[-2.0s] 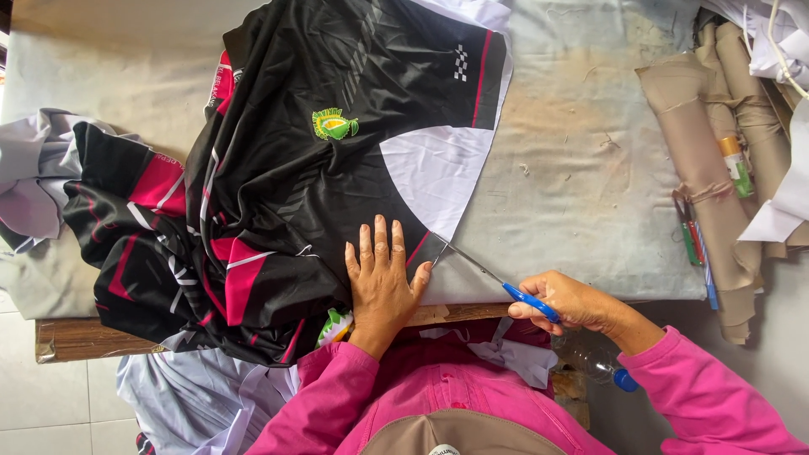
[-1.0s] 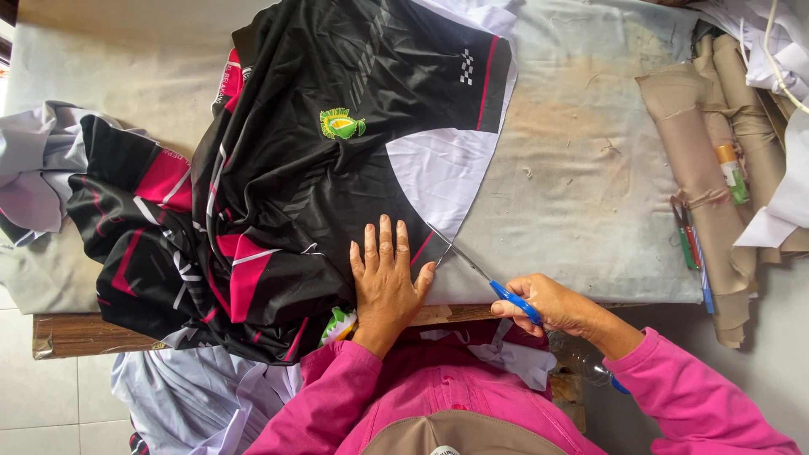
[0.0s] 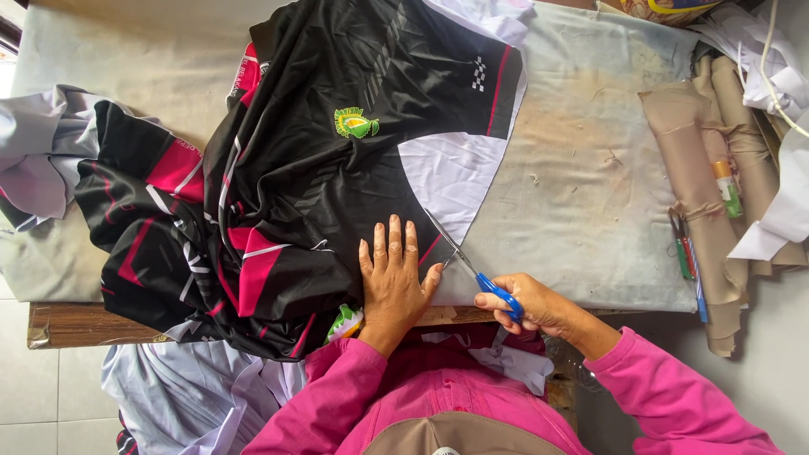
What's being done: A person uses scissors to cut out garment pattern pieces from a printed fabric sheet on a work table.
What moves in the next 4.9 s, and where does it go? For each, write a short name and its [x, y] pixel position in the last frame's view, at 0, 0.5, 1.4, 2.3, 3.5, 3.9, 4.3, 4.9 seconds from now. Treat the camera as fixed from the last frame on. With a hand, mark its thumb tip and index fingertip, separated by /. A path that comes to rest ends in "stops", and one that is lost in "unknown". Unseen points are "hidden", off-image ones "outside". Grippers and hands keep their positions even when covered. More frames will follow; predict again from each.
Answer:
blue-handled scissors: [480, 277] [469, 271] [446, 258] [431, 240] [429, 234] [450, 210] [503, 233] [516, 278]
left hand: [441, 265]/[412, 224] [438, 265]/[411, 225] [437, 266]/[408, 225] [421, 266]/[404, 225] [419, 271]/[404, 228] [392, 267]/[381, 242] [411, 313]/[403, 313] [312, 163]/[311, 156]
right hand: [472, 300]/[491, 309] [460, 291]/[477, 302] [434, 275]/[452, 291] [421, 251]/[434, 272] [419, 247]/[429, 270] [466, 243]/[473, 223] [511, 265]/[521, 248] [498, 312]/[514, 313]

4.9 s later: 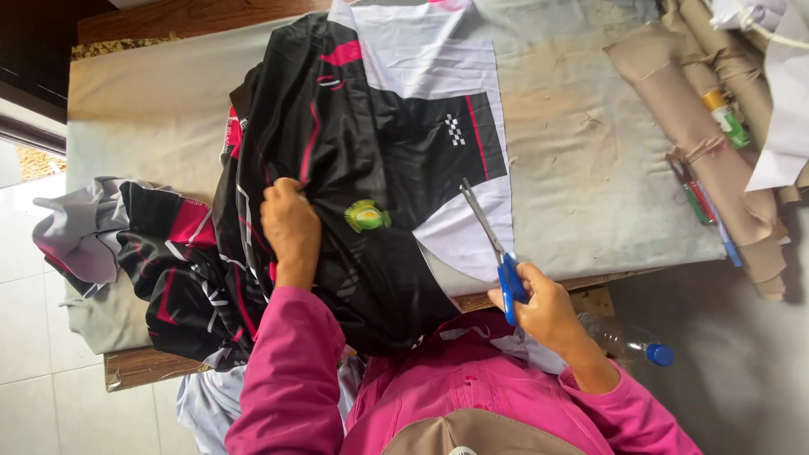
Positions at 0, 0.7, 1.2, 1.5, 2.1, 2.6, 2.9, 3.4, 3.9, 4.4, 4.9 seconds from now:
blue-handled scissors: [503, 260] [469, 313] [458, 304] [456, 301] [454, 298] [451, 296] [452, 296] [594, 209] [605, 191] [613, 190] [613, 190]
black and pink printed fabric: [335, 202] [331, 199] [333, 193] [331, 198] [331, 198] [331, 198] [331, 198] [335, 202] [326, 191] [325, 197] [346, 78]
left hand: [297, 194]/[296, 188] [388, 188]/[368, 170] [411, 246]/[392, 215] [409, 249]/[380, 218] [407, 249]/[378, 218] [409, 249]/[378, 217] [410, 251]/[379, 217] [302, 286]/[217, 257] [307, 294]/[216, 280] [263, 274]/[239, 274] [181, 46]/[120, 5]
right hand: [491, 297]/[509, 295] [474, 338]/[488, 348] [464, 332]/[474, 342] [459, 330]/[470, 338] [455, 325]/[466, 332] [452, 324]/[468, 326] [455, 325]/[470, 328] [587, 241]/[618, 244] [606, 236]/[632, 207] [367, 89]/[379, 43] outside

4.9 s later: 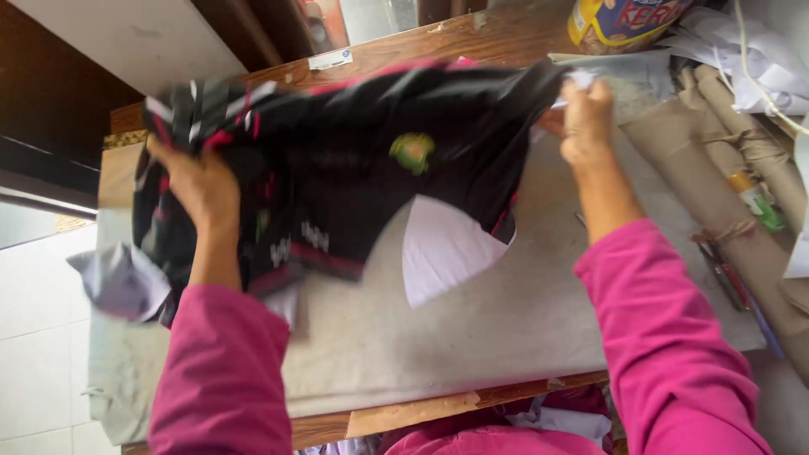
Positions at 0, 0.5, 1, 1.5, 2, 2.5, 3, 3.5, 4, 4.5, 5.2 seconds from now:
blue-handled scissors: [583, 220] [583, 220] [583, 220] [583, 220] [634, 282] [650, 305] [508, 423] [506, 425] [486, 402] [487, 398] [481, 384]
black and pink printed fabric: [360, 158] [387, 144] [352, 145] [389, 165] [383, 178] stops
left hand: [204, 154]/[149, 128] [425, 231]/[414, 230] [362, 212]/[373, 191] [388, 301]/[386, 278] [373, 299]/[371, 284] [413, 269]/[392, 236] [420, 331]/[389, 296] [417, 326]/[391, 294] [415, 322]/[398, 288] stops
right hand: [565, 81]/[569, 80] [472, 287]/[465, 295] [563, 111]/[544, 107] [611, 187]/[618, 155] [631, 294]/[644, 278] [667, 339]/[667, 343] outside outside [483, 429]/[477, 439] [475, 427]/[484, 439] [472, 407]/[473, 421]

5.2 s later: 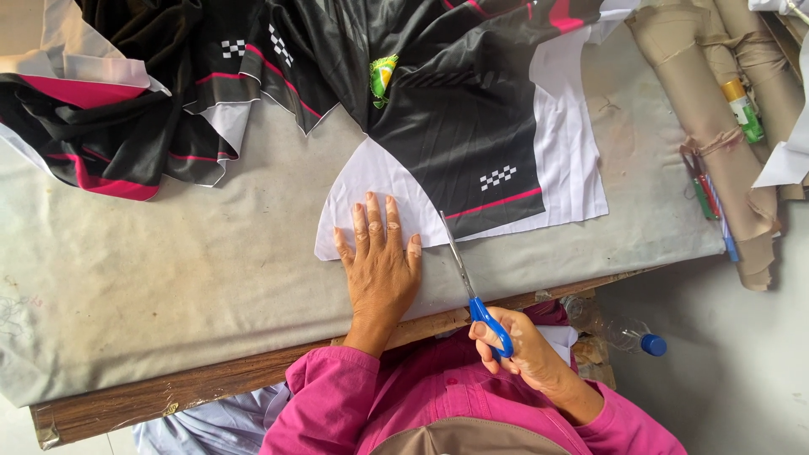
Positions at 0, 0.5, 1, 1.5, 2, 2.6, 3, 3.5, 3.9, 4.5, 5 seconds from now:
blue-handled scissors: [475, 302] [477, 299] [470, 276] [470, 272] [464, 255] [461, 238] [460, 232] [450, 221] [452, 217] [445, 208] [439, 197]
left hand: [413, 239]/[390, 199] [414, 238]/[388, 199] [415, 238]/[389, 200] [414, 239]/[388, 201] [414, 239]/[388, 201] [414, 220]/[381, 182] stops
right hand: [475, 325]/[473, 339] [475, 330]/[492, 340] [468, 296]/[473, 312] [468, 297]/[476, 310] [463, 277]/[472, 291] [461, 262]/[473, 275] [461, 260]/[476, 271] [453, 245]/[467, 256] [454, 244]/[470, 251] [450, 234]/[466, 242] [443, 223]/[460, 231]

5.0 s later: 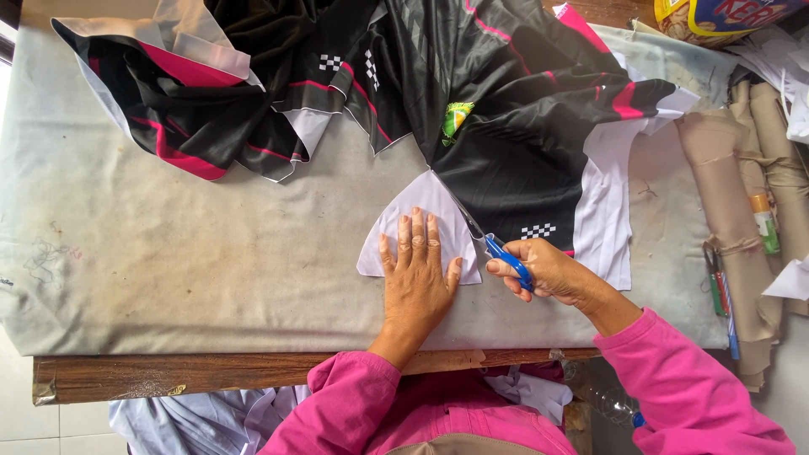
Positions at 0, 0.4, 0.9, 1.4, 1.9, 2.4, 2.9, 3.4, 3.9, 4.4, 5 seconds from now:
blue-handled scissors: [489, 241] [490, 237] [490, 242] [674, 220] [681, 211] stops
black and pink printed fabric: [430, 101] [430, 101] [430, 101] [430, 101] [430, 101] [430, 101] [430, 101] [471, 90] [506, 110] [483, 99] [496, 98]
white triangular fabric scrap: hidden hidden [422, 233] [424, 264] [427, 263] [421, 257] [466, 377] stops
left hand: [459, 260]/[433, 217] [459, 260]/[433, 217] [460, 260]/[434, 219] [448, 269]/[443, 266] [459, 266]/[446, 272] [456, 265]/[446, 267] [467, 246]/[465, 234] [504, 156]/[449, 147] [486, 127]/[456, 118] [484, 152]/[473, 144] [486, 178]/[492, 156]
right hand: [486, 266]/[500, 276] [487, 257]/[498, 268] [486, 264]/[501, 275] [669, 247]/[657, 261] [616, 270]/[646, 256] [618, 272]/[650, 260] [561, 277]/[574, 265] [519, 272]/[516, 263] [542, 290]/[536, 286] [585, 174]/[595, 172] [592, 187]/[599, 168]

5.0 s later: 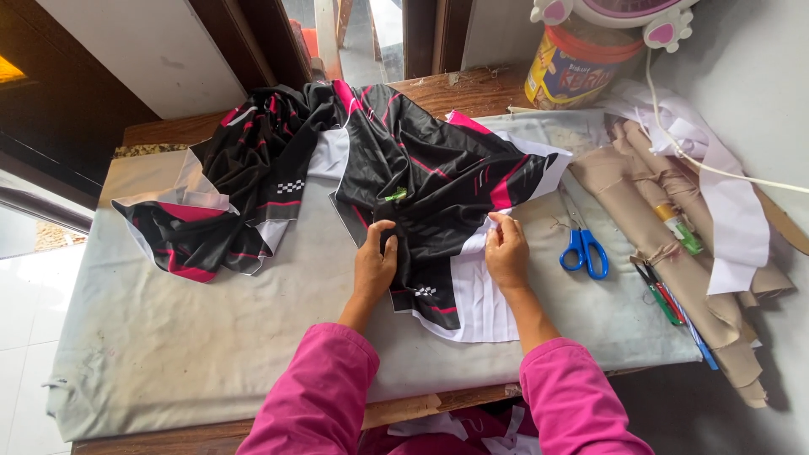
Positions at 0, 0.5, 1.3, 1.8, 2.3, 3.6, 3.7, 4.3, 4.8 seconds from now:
black and pink printed fabric: [392, 183] [394, 177] [390, 163] [390, 166] [377, 177] [414, 194] [382, 155] [299, 212] [297, 270]
left hand: [394, 240]/[392, 223] [389, 221]/[400, 211] [378, 195]/[386, 192] [376, 190]/[386, 185] [388, 244]/[368, 241] [330, 210]/[330, 192] [300, 209]/[296, 188] [198, 295]/[160, 270] [197, 422]/[161, 386]
right hand: [495, 231]/[491, 215] [462, 220]/[467, 197] [502, 169]/[499, 148] [503, 191]/[523, 177] [485, 285]/[492, 286] [670, 285]/[644, 282] [653, 201]/[629, 193] [506, 235]/[497, 236] [502, 301]/[495, 299]

